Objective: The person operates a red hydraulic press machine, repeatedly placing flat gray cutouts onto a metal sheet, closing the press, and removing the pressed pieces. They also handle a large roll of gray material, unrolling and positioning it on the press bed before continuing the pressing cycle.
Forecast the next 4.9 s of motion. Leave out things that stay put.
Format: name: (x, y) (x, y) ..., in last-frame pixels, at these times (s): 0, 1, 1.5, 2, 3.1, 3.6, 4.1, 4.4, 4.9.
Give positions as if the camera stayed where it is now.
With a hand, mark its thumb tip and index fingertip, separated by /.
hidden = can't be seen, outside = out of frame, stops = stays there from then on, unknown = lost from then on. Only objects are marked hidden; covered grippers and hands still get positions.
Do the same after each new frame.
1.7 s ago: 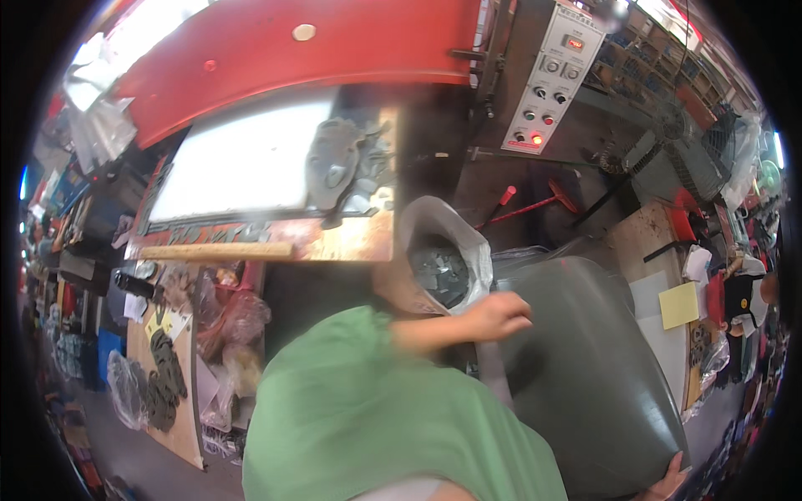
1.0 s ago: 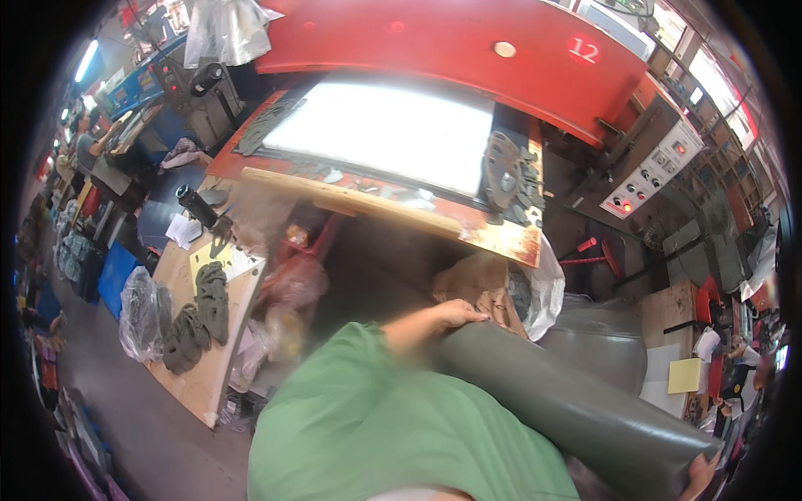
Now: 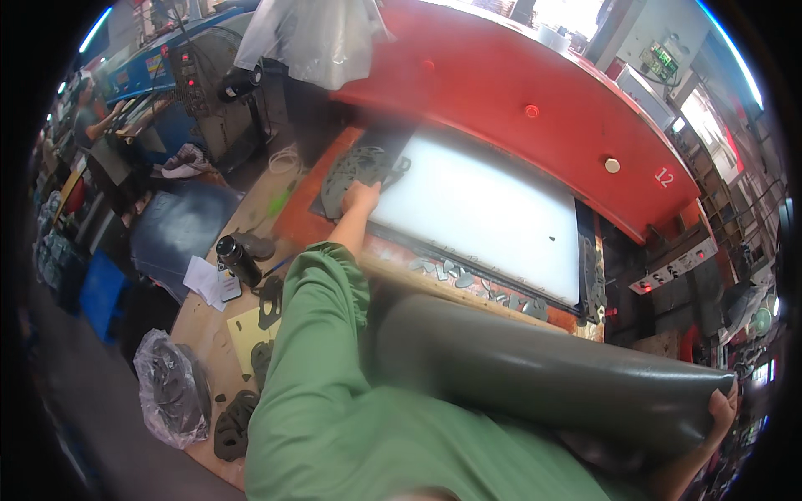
large glossy gray sheet: (551, 373) (558, 317) (538, 323) (542, 331) (531, 334) (528, 338) (523, 345) (526, 343) (557, 359)
flat gray openwork cutout: (388, 173) (368, 98) (357, 58) hidden (373, 143) (377, 146) (376, 151) (377, 152) hidden
left hand: (375, 184)/(358, 186) (370, 90)/(365, 94) (353, 74)/(355, 77) (365, 91)/(365, 83) (330, 163)/(324, 143) (364, 157)/(355, 149) (364, 148)/(360, 144) (369, 149)/(355, 134) (433, 249)/(425, 247)
right hand: (727, 389)/(727, 363) (696, 328)/(688, 314) (690, 342)/(685, 327) (690, 354)/(686, 339) (689, 370)/(689, 351) (687, 389)/(687, 370) (684, 388)/(686, 372) (686, 387)/(689, 371) (698, 399)/(703, 380)

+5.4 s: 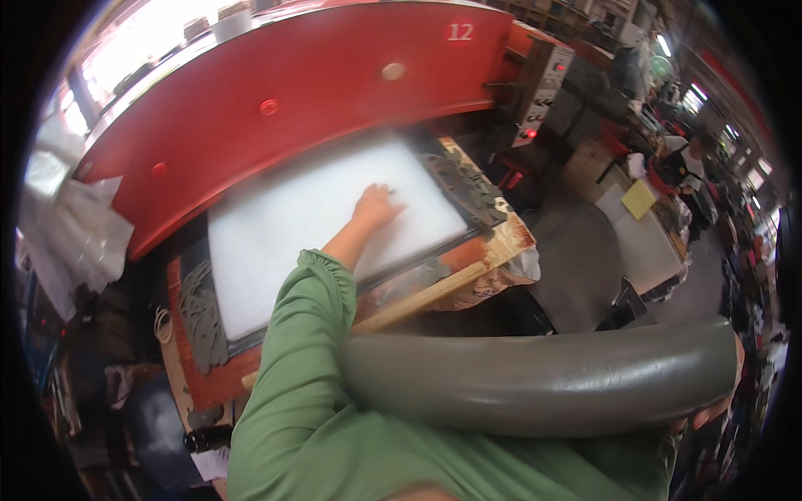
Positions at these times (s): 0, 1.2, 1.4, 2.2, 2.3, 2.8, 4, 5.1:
large glossy gray sheet: (539, 380) (405, 226) (383, 279) (383, 281) (392, 271) (362, 281) (333, 267) (342, 225)
left hand: (401, 205)/(382, 188) (138, 434)/(133, 412) (222, 389)/(216, 376) (198, 408)/(192, 392) (211, 419)/(205, 402) (234, 387)/(225, 376) (234, 349)/(223, 349) (234, 296)/(221, 296)
right hand: (685, 361)/(686, 335) (711, 175)/(695, 149) (589, 231)/(577, 223) (534, 226)/(515, 162) (540, 239)/(528, 170) (493, 277)/(483, 255) (458, 254)/(459, 251) (463, 202)/(464, 195)

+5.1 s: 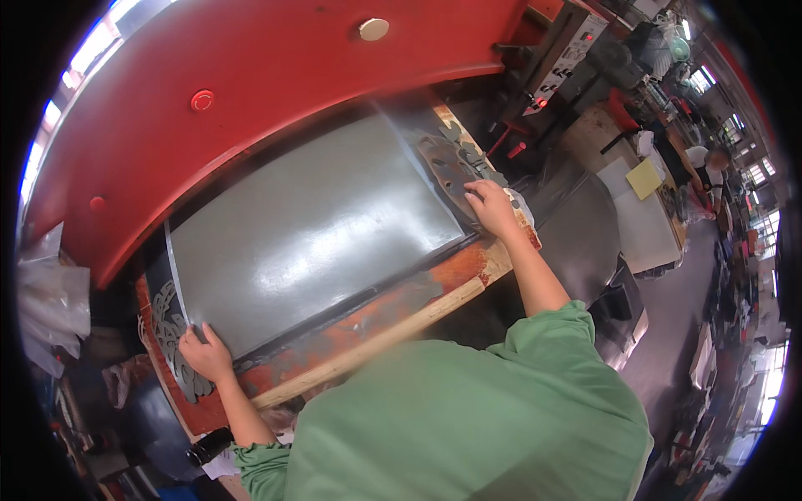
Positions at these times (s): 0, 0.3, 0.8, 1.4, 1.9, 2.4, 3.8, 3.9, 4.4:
sole-shaped metal cutting die: (449, 174) (449, 174) (440, 176) (502, 160) (499, 178) (507, 203) (533, 189) (531, 184) (402, 211)
left hand: (203, 325)/(189, 325) (198, 328)/(187, 328) (201, 335)/(191, 334) (209, 362)/(195, 361) (226, 350)/(215, 345) (373, 249)/(370, 232) (458, 173)/(460, 160) (439, 195)/(441, 181) (331, 295)/(328, 284)
right hand: (466, 196)/(467, 186) (483, 181)/(490, 172) (433, 199)/(446, 168) (527, 134)/(487, 139) (538, 168)/(488, 161) (558, 204)/(503, 182) (573, 189)/(526, 168) (571, 186)/(527, 163) (454, 198)/(387, 190)

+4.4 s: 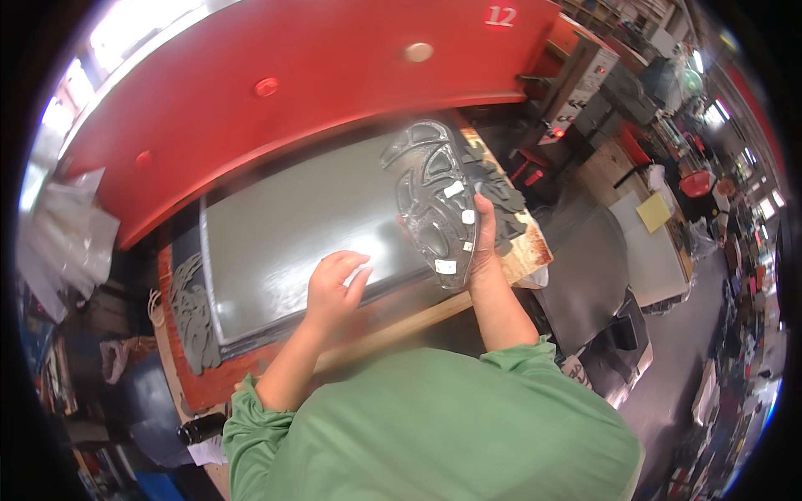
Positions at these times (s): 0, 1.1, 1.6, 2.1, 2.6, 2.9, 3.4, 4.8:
large glossy gray sheet: (326, 238) (326, 238) (326, 238) (326, 229) (311, 192) hidden hidden (252, 212)
sole-shaped metal cutting die: (436, 203) (232, 268) (230, 270) (222, 240) (222, 240) hidden hidden (234, 233)
sliding press table with white board and wooden handle: (341, 257) (341, 257) (341, 257) (332, 247) (317, 209) (314, 197) (328, 198) (262, 233)
left hand: (365, 271)/(364, 260) (240, 344)/(226, 333) (240, 354)/(225, 340) (240, 353)/(233, 351) (251, 283)/(231, 273) (243, 248)/(225, 238) (240, 242)/(231, 244) (253, 322)/(234, 297)
right hand: (481, 193)/(426, 184) (223, 292)/(219, 255) (219, 295)/(221, 259) (342, 318)/(347, 309) (346, 165)/(355, 171) (419, 57)/(422, 65) (370, 173)/(377, 173) (222, 264)/(229, 221)

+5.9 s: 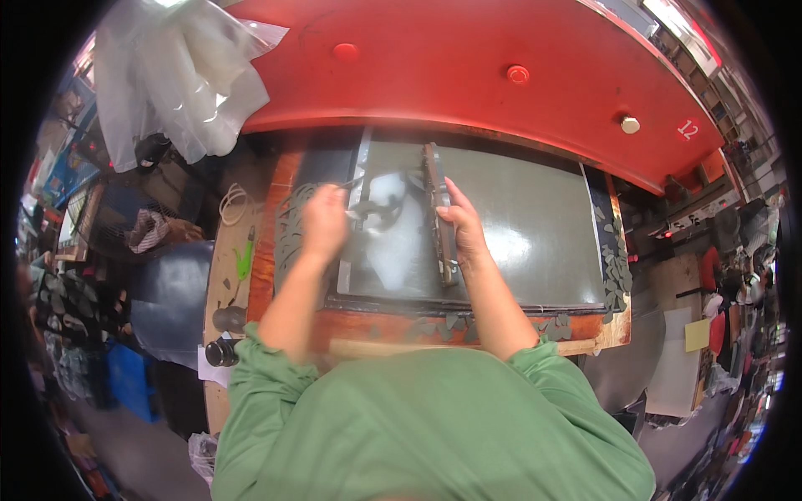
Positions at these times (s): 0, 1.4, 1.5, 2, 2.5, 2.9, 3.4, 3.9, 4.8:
large glossy gray sheet: (474, 228) (474, 228) (474, 228) (474, 228) (488, 234) (509, 222) hidden hidden hidden
sole-shaped metal cutting die: (440, 213) (472, 216) (466, 215) (462, 216) (457, 205) stops
sliding press table with white board and wooden handle: (460, 244) (460, 244) (460, 244) (460, 244) (471, 244) (489, 231) (529, 199) stops
flat gray openwork cutout: (357, 213) (314, 236) stops
left hand: (345, 192)/(345, 198) (433, 300)/(433, 275) (422, 308)/(419, 278) (410, 298)/(414, 278) (401, 274)/(407, 256) (457, 295)/(453, 269) (457, 224)/(455, 199) (453, 211)/(451, 185) (457, 214)/(446, 188)
right hand: (440, 210)/(442, 178) (453, 232)/(476, 192) (443, 230)/(466, 194) (436, 228)/(460, 194) (484, 307)/(495, 299) (476, 264)/(483, 258) (708, 223)/(706, 226) (721, 218)/(724, 223) (721, 218)/(724, 221)

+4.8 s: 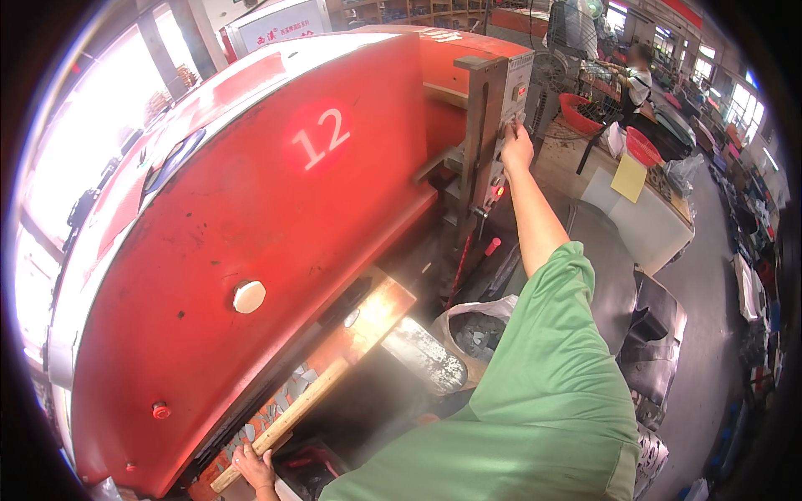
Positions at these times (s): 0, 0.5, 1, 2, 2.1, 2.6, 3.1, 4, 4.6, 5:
large glossy gray sheet: hidden hidden hidden hidden hidden (239, 433) (259, 478) stops
sole-shaped metal cutting die: outside outside outside outside outside outside (211, 487) outside outside outside
sliding press table with white board and wooden handle: (301, 380) (301, 380) (301, 380) (295, 392) (295, 394) (261, 436) (272, 483) stops
left hand: (270, 451)/(246, 443) (269, 451)/(246, 443) (267, 459)/(244, 446) (263, 456)/(242, 448) (265, 458)/(244, 450) (276, 492)/(254, 483) outside outside (245, 488)/(255, 488) outside
right hand: (507, 126)/(516, 121) (508, 126)/(516, 120) (503, 128)/(514, 122) (308, 408)/(298, 382) (318, 416)/(305, 389) (325, 450)/(319, 431) (232, 488)/(225, 456) (252, 488)/(252, 456) (255, 479)/(249, 456) (262, 487)/(257, 459)

